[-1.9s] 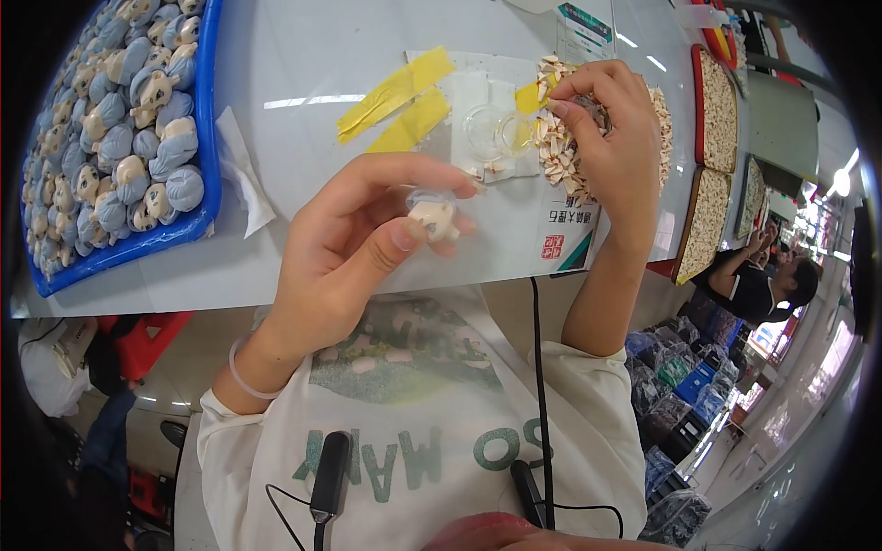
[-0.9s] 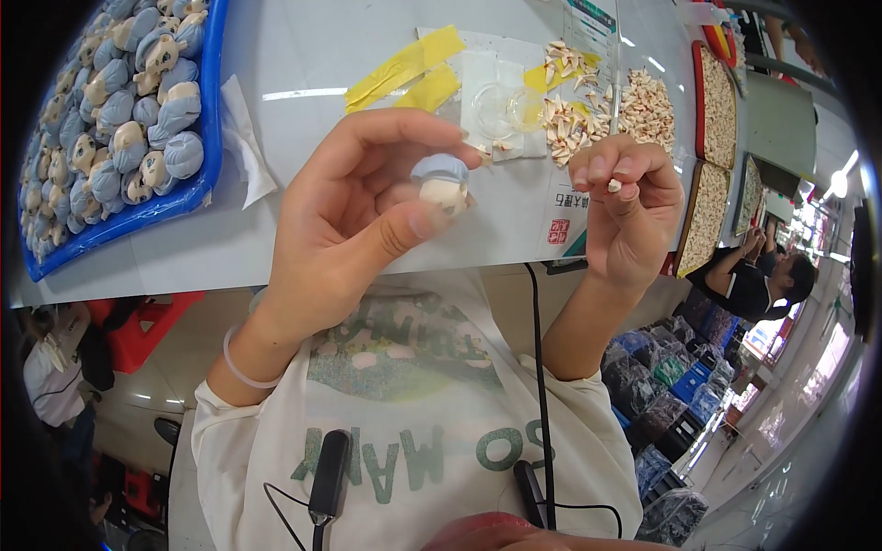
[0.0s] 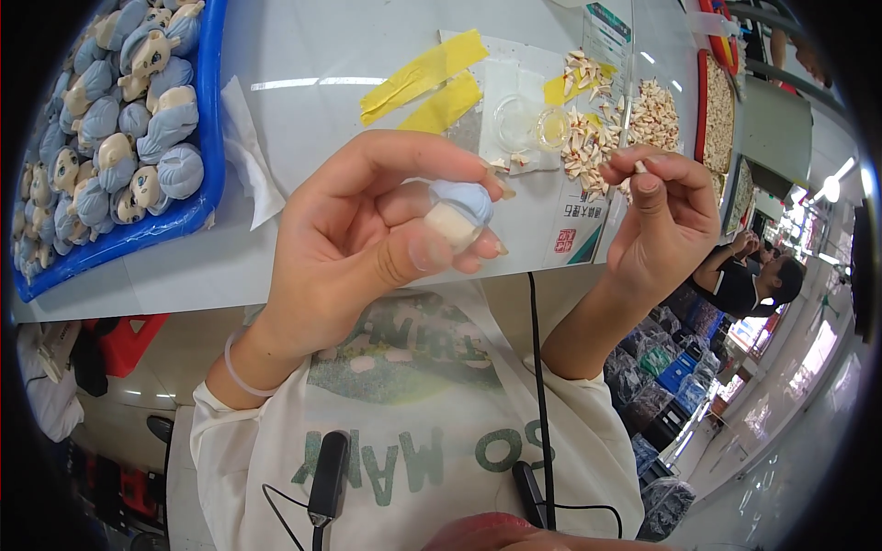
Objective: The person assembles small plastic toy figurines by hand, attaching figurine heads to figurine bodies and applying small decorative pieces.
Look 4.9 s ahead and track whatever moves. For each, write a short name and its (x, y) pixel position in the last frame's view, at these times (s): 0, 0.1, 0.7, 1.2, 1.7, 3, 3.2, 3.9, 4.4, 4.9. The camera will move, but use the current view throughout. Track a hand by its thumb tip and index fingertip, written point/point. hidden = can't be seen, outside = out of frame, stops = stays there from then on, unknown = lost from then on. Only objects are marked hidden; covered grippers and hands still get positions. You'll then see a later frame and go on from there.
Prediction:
blue-haired figurine head: (458, 212) (460, 212) (471, 217) (452, 204) (465, 250) (450, 202) (455, 209) (475, 223) (474, 229) (473, 243)
small pointed cream ear piece: (641, 168) (640, 153) (571, 144) (559, 123) (495, 260) (480, 207) (487, 214) hidden hidden hidden
small pointed cream ear piece: hidden hidden hidden hidden hidden (642, 169) (644, 192) (585, 133) (564, 142) (562, 259)
left hand: (451, 242)/(455, 153) (449, 243)/(458, 153) (457, 253)/(465, 172) (452, 247)/(463, 154) (462, 304)/(449, 210) (455, 254)/(441, 150) (473, 259)/(437, 146) (491, 282)/(485, 191) (479, 273)/(490, 183) (492, 304)/(478, 200)
right hand: (639, 171)/(656, 159) (640, 153)/(658, 141) (586, 144)/(593, 124) (568, 125)/(586, 106) (471, 295)/(520, 256) (648, 169)/(649, 166) (645, 197)/(656, 179) (598, 136)/(611, 121) (582, 133)/(591, 114) (558, 272)/(592, 236)

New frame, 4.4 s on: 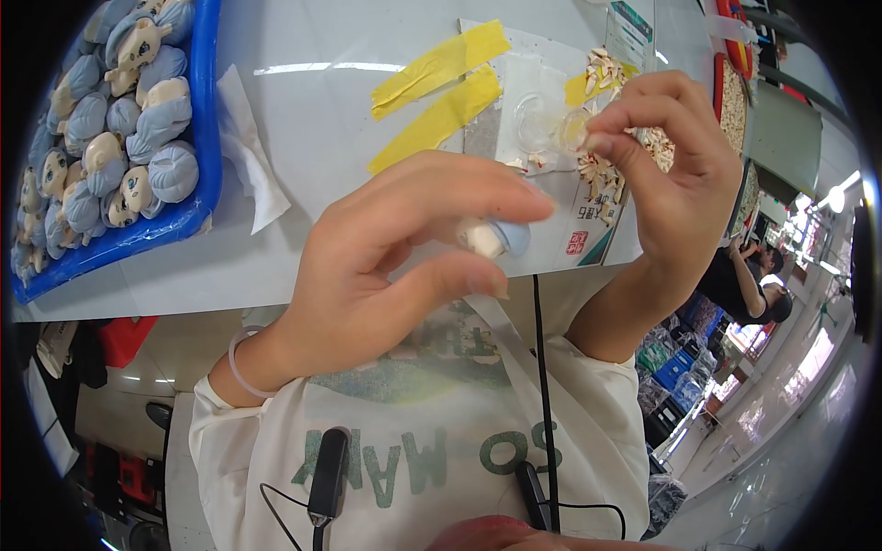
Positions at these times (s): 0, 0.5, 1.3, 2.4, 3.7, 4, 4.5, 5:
small pointed cream ear piece: (584, 143) (582, 273) hidden hidden hidden hidden hidden hidden
left hand: (495, 284)/(510, 187) (508, 316)/(498, 206) (500, 286)/(509, 253) unknown
right hand: (603, 134)/(615, 116) (578, 287)/(614, 249) (494, 272)/(533, 281) (595, 251)/(625, 220) (633, 198)/(664, 167) (662, 173)/(681, 151) (659, 150)/(665, 150) (664, 195)/(654, 180)

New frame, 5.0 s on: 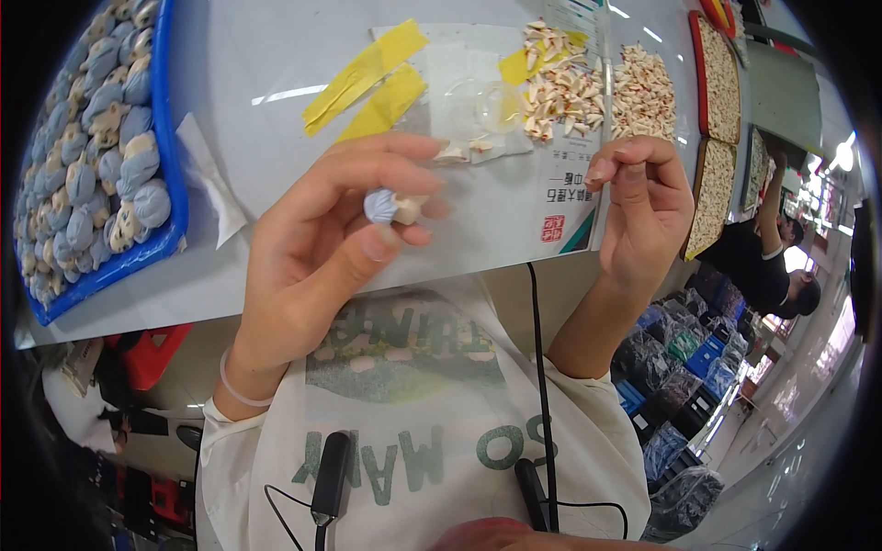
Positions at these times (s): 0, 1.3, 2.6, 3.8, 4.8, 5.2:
blue-haired figurine head: (390, 208) (388, 231) (404, 237) (415, 237) (414, 255) (414, 262)
small pointed cream ear piece: hidden (611, 222) hidden (517, 104) (466, 209) (443, 258)
left hand: (399, 220)/(414, 175) (399, 265)/(393, 182) (411, 282)/(410, 194) (418, 289)/(433, 210) (412, 285)/(416, 244) (409, 262)/(421, 222)
right hand: (632, 163)/(620, 149) (638, 233)/(610, 202) (574, 195)/(577, 177) (535, 106)/(542, 77) (424, 269)/(480, 266) (467, 245)/(483, 229)

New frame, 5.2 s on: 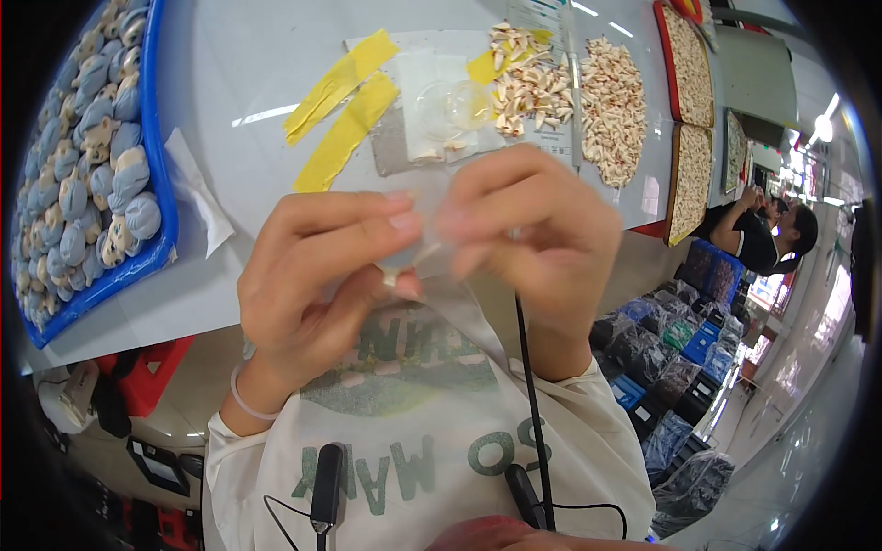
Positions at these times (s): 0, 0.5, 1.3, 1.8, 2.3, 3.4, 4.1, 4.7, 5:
blue-haired figurine head: (400, 259) (369, 214) (370, 218) (374, 216) (376, 219) (384, 227) stops
small pointed cream ear piece: (427, 253) (387, 221) (390, 223) (394, 222) (395, 224) (409, 228) stops
small pointed cream ear piece: hidden hidden hidden hidden hidden hidden hidden (579, 166) (593, 209)
left hand: (395, 262)/(404, 218) (388, 241)/(373, 173) (392, 251)/(372, 177) (400, 251)/(374, 175) (392, 252)/(372, 181) (397, 253)/(392, 186) (398, 254)/(398, 191) (392, 249)/(391, 181) (392, 253)/(390, 185)
right hand: (450, 240)/(465, 221) (624, 116)/(626, 102) (569, 97)/(573, 89) (587, 90)/(583, 69) (562, 95)/(562, 83) (537, 55)/(534, 51) (535, 40)/(531, 28) (581, 176)/(612, 158) (609, 231)/(609, 199)

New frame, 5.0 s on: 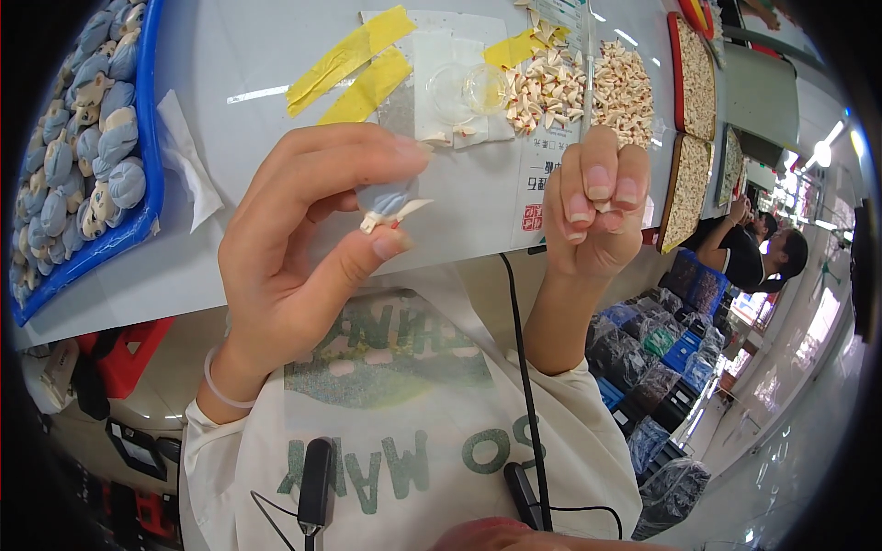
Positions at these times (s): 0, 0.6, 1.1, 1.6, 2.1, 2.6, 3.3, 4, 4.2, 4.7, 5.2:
blue-haired figurine head: (383, 204) (371, 203) (364, 192) (362, 216) (372, 243) (392, 207) hidden hidden hidden hidden hidden
blue-haired figurine head: hidden hidden hidden hidden hidden hidden hidden hidden hidden (353, 210) (386, 201)
small pointed cream ear piece: (412, 208) (379, 203) (333, 188) (318, 210) hidden hidden hidden hidden hidden hidden hidden
small pointed cream ear piece: (602, 205) (588, 105) (483, 78) (533, 160) (414, 241) (426, 211) hidden hidden hidden hidden hidden
left hand: (390, 236)/(394, 163) (408, 252)/(356, 146) (390, 243)/(375, 147) (373, 292)/(364, 164) (381, 306)/(354, 202) (385, 246)/(385, 163) unknown
right hand: (618, 229)/(618, 197) (595, 106)/(604, 78) (512, 87)/(502, 63) (514, 160)/(540, 131) (398, 239)/(442, 228) (428, 205)/(435, 179) (532, 243)/(539, 231) (567, 200)/(570, 186) (619, 133)/(625, 112) (579, 99)/(578, 84) (634, 171)/(629, 153)

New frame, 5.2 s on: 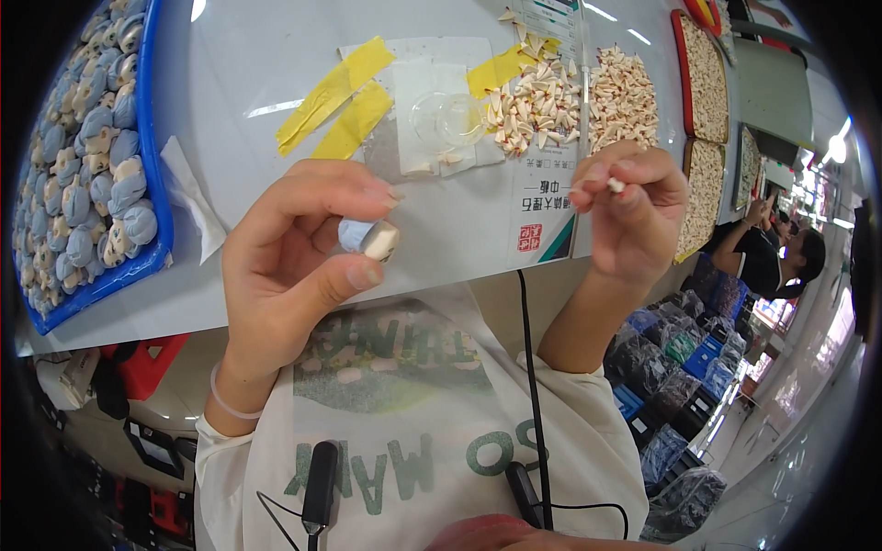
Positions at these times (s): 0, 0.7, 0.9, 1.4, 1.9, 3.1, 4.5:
blue-haired figurine head: (368, 237) (352, 244) (346, 245) (377, 234) (380, 236) (377, 257) (304, 224)
small pointed cream ear piece: (616, 185) (578, 221) (576, 159) (491, 125) (481, 103) (389, 256) hidden
left hand: (375, 274)/(366, 194) (346, 289)/(353, 187) (331, 293)/(353, 186) (391, 275)/(383, 186) (393, 296)/(385, 198) (395, 270)/(378, 211) (296, 269)/(293, 160)
right hand: (624, 191)/(618, 173) (594, 227)/(581, 204) (577, 165)/(593, 144) (518, 118)/(513, 95) (510, 110)/(503, 84) (406, 252)/(424, 249) (598, 195)/(589, 161)

